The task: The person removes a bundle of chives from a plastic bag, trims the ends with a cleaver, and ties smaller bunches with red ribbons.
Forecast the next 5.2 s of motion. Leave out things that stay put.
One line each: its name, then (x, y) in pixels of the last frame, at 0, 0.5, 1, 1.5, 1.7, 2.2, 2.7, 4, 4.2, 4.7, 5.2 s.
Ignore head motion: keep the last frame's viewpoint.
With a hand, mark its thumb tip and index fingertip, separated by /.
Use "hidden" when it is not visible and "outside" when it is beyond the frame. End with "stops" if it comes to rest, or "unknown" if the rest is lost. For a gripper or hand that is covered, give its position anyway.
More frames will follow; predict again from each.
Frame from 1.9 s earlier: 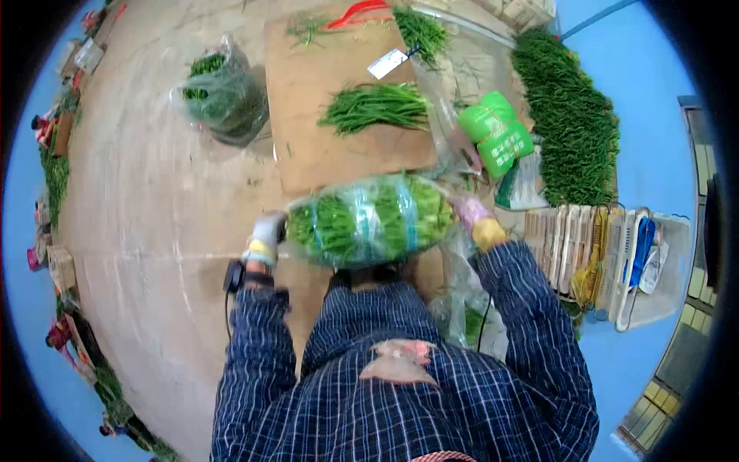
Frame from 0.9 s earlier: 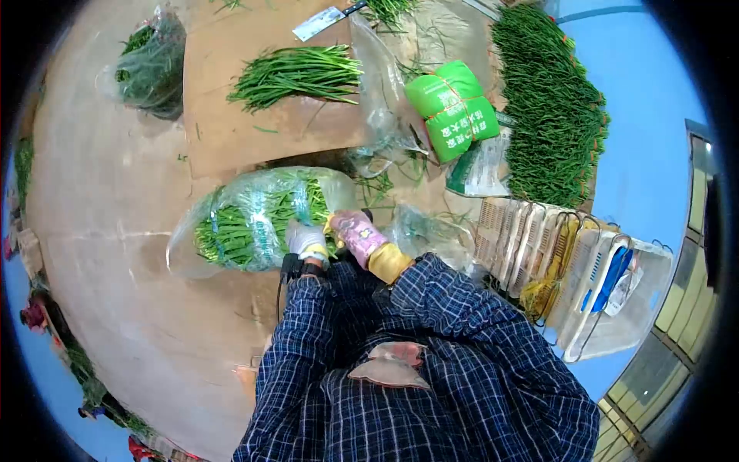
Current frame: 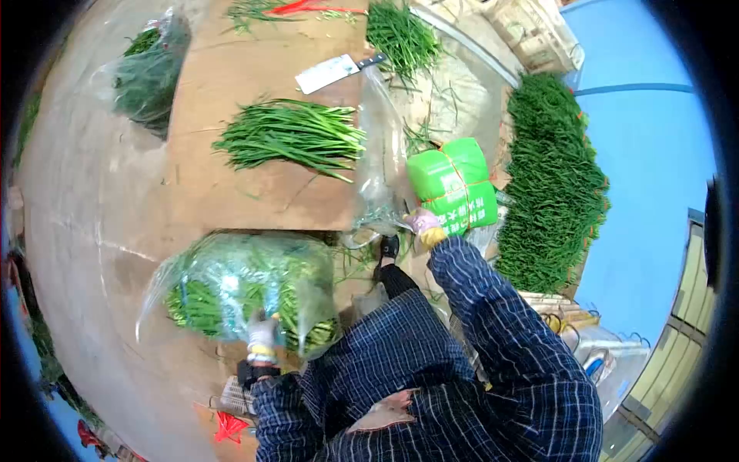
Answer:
large chive bundle in clear plastic wrap: (245, 289) (252, 286) (242, 301) (246, 294) (246, 299) (236, 308) (221, 323) (246, 310) (241, 312) (236, 314) (225, 317)
cleaver with black handle: (331, 73) (331, 73) (331, 73) (328, 77) (338, 69) (281, 287) (299, 290) (185, 276) (192, 275) (195, 269) (229, 267)
left hand: (278, 311)/(266, 304) (276, 314)/(267, 306) (277, 309)/(266, 303) (283, 317)/(267, 313) (279, 313)/(265, 315) (278, 314)/(266, 315) (235, 334)/(222, 328) (187, 294)/(183, 289) (187, 292)/(181, 288) (179, 316)/(174, 317) (218, 312)/(208, 311)
right hand: (404, 215)/(412, 215) (387, 162)/(388, 163) (381, 126)/(379, 112) (353, 73)/(349, 65) (361, 82)/(356, 70) (302, 277)/(301, 268) (324, 281)/(322, 273) (199, 280)/(204, 271) (207, 277)/(212, 269) (210, 269)/(213, 260) (250, 266)/(251, 252)

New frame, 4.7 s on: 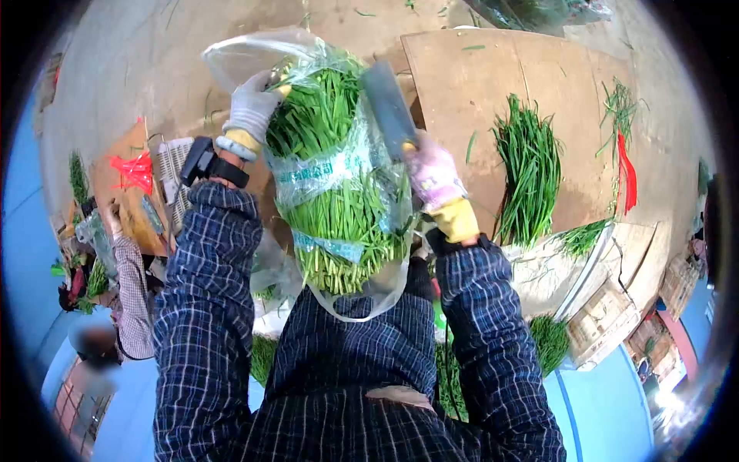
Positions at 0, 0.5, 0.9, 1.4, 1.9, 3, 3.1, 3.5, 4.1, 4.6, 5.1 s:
large chive bundle in clear plastic wrap: (333, 176) (334, 170) (332, 167) (329, 168) (338, 169) (333, 174) (343, 184) (336, 184) (324, 189) (339, 172) (339, 173)
cleaver with black handle: (389, 111) (410, 166) (382, 166) (365, 163) (392, 201) (596, 223) (586, 209) (575, 208) stops
left hand: (292, 88)/(282, 76) (337, 159)/(330, 141) (344, 168)/(333, 156) (347, 174)/(341, 165) (252, 217)/(252, 205) (279, 237)/(267, 226) (324, 249)/(309, 229) (312, 273)/(312, 261) (330, 314)/(327, 302) (307, 266)/(306, 265) (276, 209)/(259, 196)
right hand: (406, 143)/(412, 140) (429, 204)/(436, 193) (407, 203)/(414, 198) (384, 193)/(392, 188) (413, 233)/(420, 222) (588, 235)/(596, 220) (578, 223)/(587, 214) (535, 231)/(552, 203) (376, 325)/(368, 309) (402, 252)/(399, 244) (401, 266)/(389, 257)

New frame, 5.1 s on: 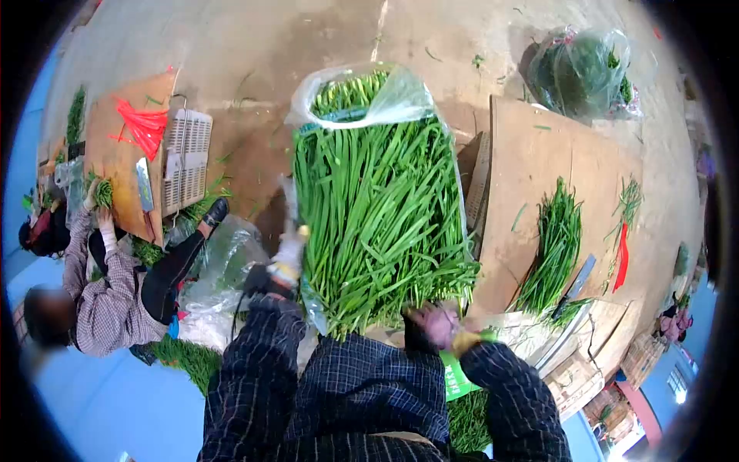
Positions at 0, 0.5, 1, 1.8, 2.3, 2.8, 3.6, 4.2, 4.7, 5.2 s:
large chive bundle in clear plastic wrap: (379, 208) (386, 207) (385, 191) (374, 180) (372, 186) (369, 200) (379, 216) (375, 217) (393, 218) (361, 196)
left hand: (302, 228)/(286, 207) (337, 229)/(304, 201) (333, 228)/(294, 194) (298, 100)/(295, 81) (283, 98)/(285, 91) (310, 294)/(293, 268) (271, 298)/(262, 290) (277, 301)/(280, 293) (266, 264)/(250, 247) (324, 252)/(296, 221)
right hand: (421, 318)/(410, 307) (424, 93)/(429, 65) (410, 50)/(413, 44) (405, 39)/(404, 27) (416, 53)/(416, 31) (429, 278)/(455, 247) (387, 270)/(401, 260) (369, 280)/(405, 262) (364, 302)/(416, 265) (385, 332)/(427, 296)

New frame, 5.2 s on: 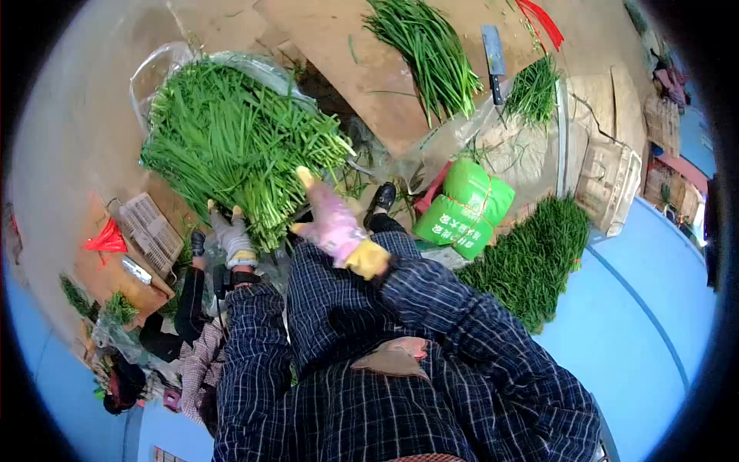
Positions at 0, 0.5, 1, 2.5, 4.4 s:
left hand: (239, 202)/(209, 199) (223, 217)/(196, 221) (226, 178)/(189, 174) (296, 118)/(268, 108) unknown
right hand: (300, 223)/(305, 170) (439, 206)/(449, 184) (282, 144)/(283, 92) (162, 94)/(165, 92) unknown

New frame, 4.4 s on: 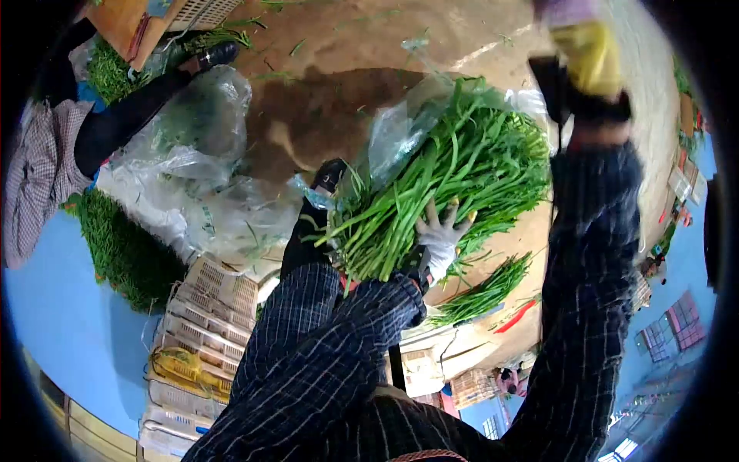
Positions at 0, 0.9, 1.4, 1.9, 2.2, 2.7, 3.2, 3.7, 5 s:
large chive bundle in clear plastic wrap: hidden (425, 177) (448, 197) (426, 168) (429, 173) (425, 169) (411, 153) (410, 138) (410, 138)
empty clear plastic bag: (464, 342) (464, 342) (464, 342) (464, 342) (464, 342) (464, 342) (464, 342) (414, 288) (424, 336)

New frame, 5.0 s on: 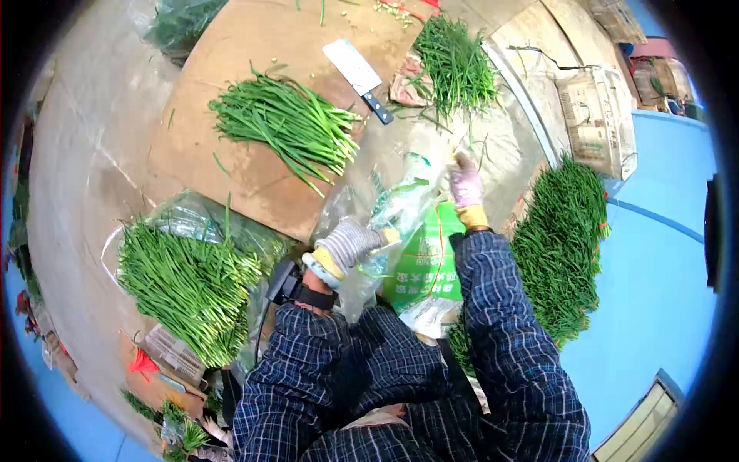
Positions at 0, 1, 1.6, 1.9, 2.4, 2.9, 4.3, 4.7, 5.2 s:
large chive bundle in clear plastic wrap: (191, 280) (191, 280) (191, 280) (191, 280) (192, 246) (188, 260) (186, 272) (182, 288) (184, 286)
empty clear plastic bag: (398, 208) (432, 119) (365, 175) (266, 314) stops
left hand: (393, 231)/(384, 228) (403, 174)/(399, 165) (200, 384)/(195, 382) (195, 360)/(192, 369) (195, 305)/(180, 324) (198, 322)/(183, 339) (197, 305)/(180, 313) (196, 311)/(178, 320) (198, 359)/(186, 369)
right hand: (449, 165)/(452, 155) (495, 128)/(491, 128) (400, 107)/(382, 86) (179, 264)/(167, 239) (190, 204)/(191, 213) (187, 234)/(183, 233) (209, 261)/(192, 238) (185, 285)/(164, 263) (191, 326)/(176, 324)

